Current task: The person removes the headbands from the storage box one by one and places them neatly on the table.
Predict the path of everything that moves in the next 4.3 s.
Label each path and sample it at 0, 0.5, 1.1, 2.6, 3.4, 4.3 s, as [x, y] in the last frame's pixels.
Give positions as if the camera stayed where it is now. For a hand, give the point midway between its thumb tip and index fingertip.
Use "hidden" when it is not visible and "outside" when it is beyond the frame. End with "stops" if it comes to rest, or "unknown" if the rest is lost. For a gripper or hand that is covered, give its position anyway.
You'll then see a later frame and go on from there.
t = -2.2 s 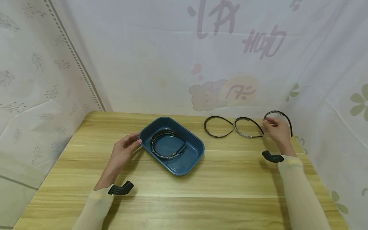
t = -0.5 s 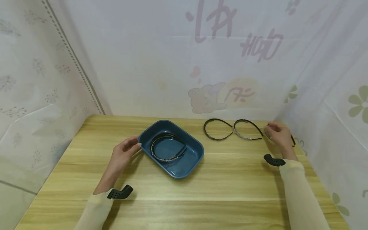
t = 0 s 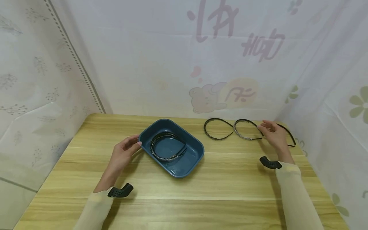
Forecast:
right hand: [258, 123] [250, 122] [237, 122] [204, 122] [187, 124] [164, 131]

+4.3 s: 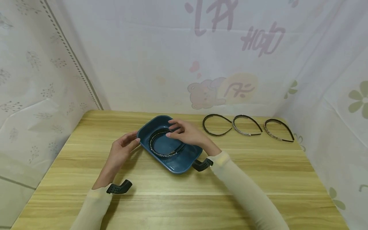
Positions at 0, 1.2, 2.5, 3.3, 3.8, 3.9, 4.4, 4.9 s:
black headband with silver rhinestones: [166, 144] [166, 144] [167, 144] [168, 140] [171, 135] [173, 134] [183, 131] [197, 128]
right hand: [163, 128] [148, 148] [150, 149] [152, 142] [155, 140] [156, 139] [167, 134] [182, 131]

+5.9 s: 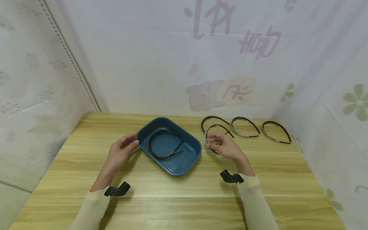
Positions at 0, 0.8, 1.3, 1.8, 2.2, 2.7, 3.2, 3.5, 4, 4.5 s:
black headband with silver rhinestones: [219, 140] [223, 151] stops
right hand: [203, 141] [207, 154] [207, 154] [205, 145] [206, 137] [201, 132] [192, 133] [185, 134] [174, 132] [165, 130]

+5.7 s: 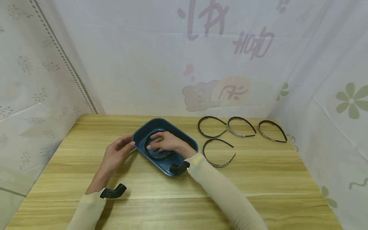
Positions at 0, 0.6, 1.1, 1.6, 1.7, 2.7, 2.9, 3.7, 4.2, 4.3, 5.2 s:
black toothed headband: [160, 144] [160, 144] [160, 145] [160, 145] [159, 144] [162, 139] [162, 138] [170, 132] [179, 131] [181, 131] [200, 130]
right hand: [143, 143] [140, 149] [140, 152] [141, 151] [141, 150] [142, 145] [142, 145] [149, 140] [158, 140] [160, 140] [180, 136]

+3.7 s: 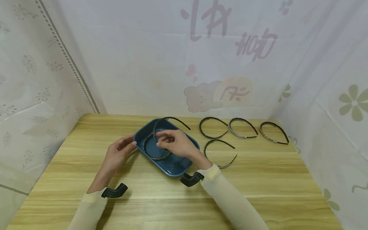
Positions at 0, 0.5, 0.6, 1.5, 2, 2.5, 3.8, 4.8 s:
black toothed headband: [172, 132] [181, 132] [183, 131] [202, 130] [214, 130] [228, 132] [256, 147] [255, 153]
right hand: [151, 140] [159, 140] [161, 140] [181, 136] [195, 133] [209, 133] [237, 145] [238, 151]

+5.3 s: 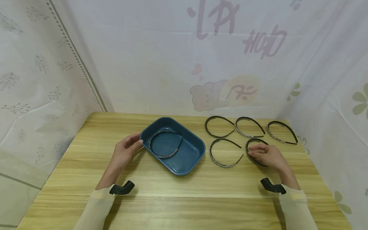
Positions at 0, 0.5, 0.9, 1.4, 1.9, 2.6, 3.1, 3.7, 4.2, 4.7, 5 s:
right hand: [245, 151] [246, 147] [243, 141] [233, 137] [223, 133] [208, 131] [198, 130] [186, 129] [175, 129] [163, 132] [157, 136]

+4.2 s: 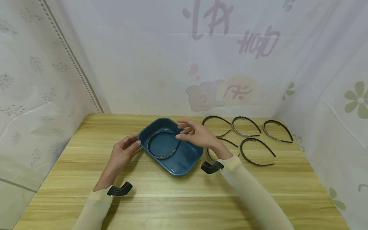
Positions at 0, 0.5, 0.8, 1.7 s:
right hand: [172, 129] [160, 133] [154, 137] [145, 145]

